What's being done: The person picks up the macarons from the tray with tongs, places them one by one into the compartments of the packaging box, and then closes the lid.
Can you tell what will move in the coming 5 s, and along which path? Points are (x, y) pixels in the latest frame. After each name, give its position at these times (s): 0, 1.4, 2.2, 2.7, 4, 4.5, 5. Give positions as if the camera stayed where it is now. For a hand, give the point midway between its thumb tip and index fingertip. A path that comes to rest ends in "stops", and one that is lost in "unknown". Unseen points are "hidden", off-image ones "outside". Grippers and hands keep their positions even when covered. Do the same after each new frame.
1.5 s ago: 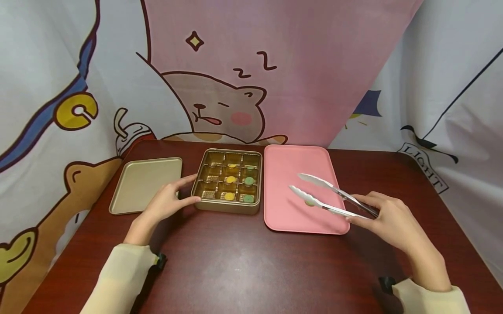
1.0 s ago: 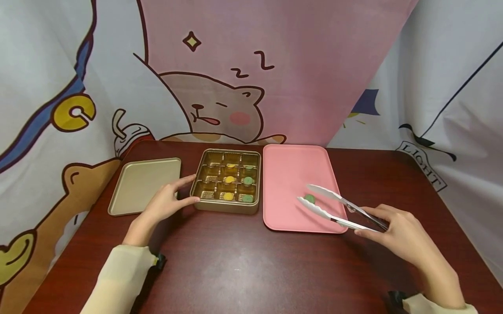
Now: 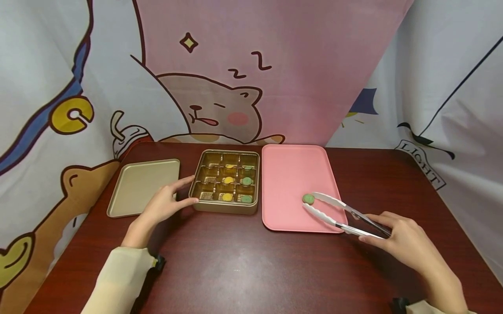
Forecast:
metal tongs: (346, 217) (336, 208) (302, 195) (278, 192) (242, 192) (248, 192) (260, 188)
green macaron: (308, 199) (297, 192) (264, 184) (239, 183) (204, 195) stops
right hand: (368, 229) (357, 218) (326, 204) (299, 200) (263, 197) (268, 197) (281, 196)

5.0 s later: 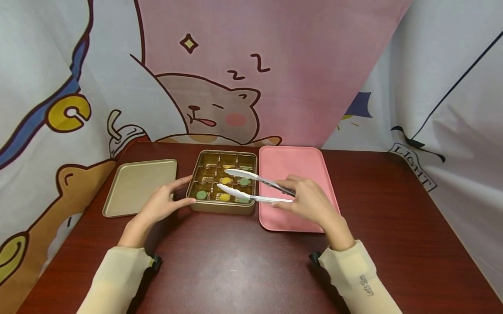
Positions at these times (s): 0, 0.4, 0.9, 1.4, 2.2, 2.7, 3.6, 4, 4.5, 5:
metal tongs: (258, 188) (271, 184) (290, 182) (301, 185) (314, 194) (315, 195) (321, 199) stops
square gold tin lid: (141, 188) (141, 188) (141, 188) (141, 188) (141, 188) (141, 188) (141, 188) (141, 188) (138, 192) (131, 177)
left hand: (199, 188) (199, 188) (199, 189) (199, 189) (198, 188) (190, 182) (117, 178) (109, 186) unknown
right hand: (278, 196) (292, 194) (311, 191) (321, 193) (335, 202) (335, 205) (204, 213) (158, 216) (162, 207) (165, 195)

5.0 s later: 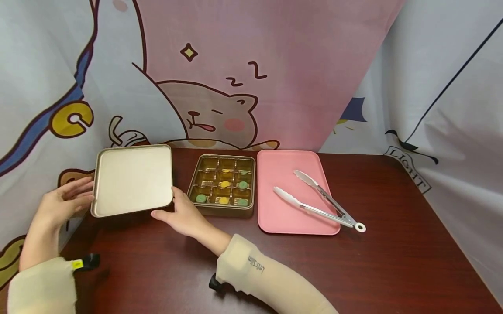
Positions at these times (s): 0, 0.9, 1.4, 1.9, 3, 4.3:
square gold tin lid: (133, 181) (201, 144) (223, 146) (230, 138) (222, 153) (223, 179)
left hand: (103, 182) (169, 147) (191, 143) (194, 135) (188, 144) (197, 179)
right hand: (165, 198) (240, 159) (259, 155) (267, 145) (263, 160) (257, 189)

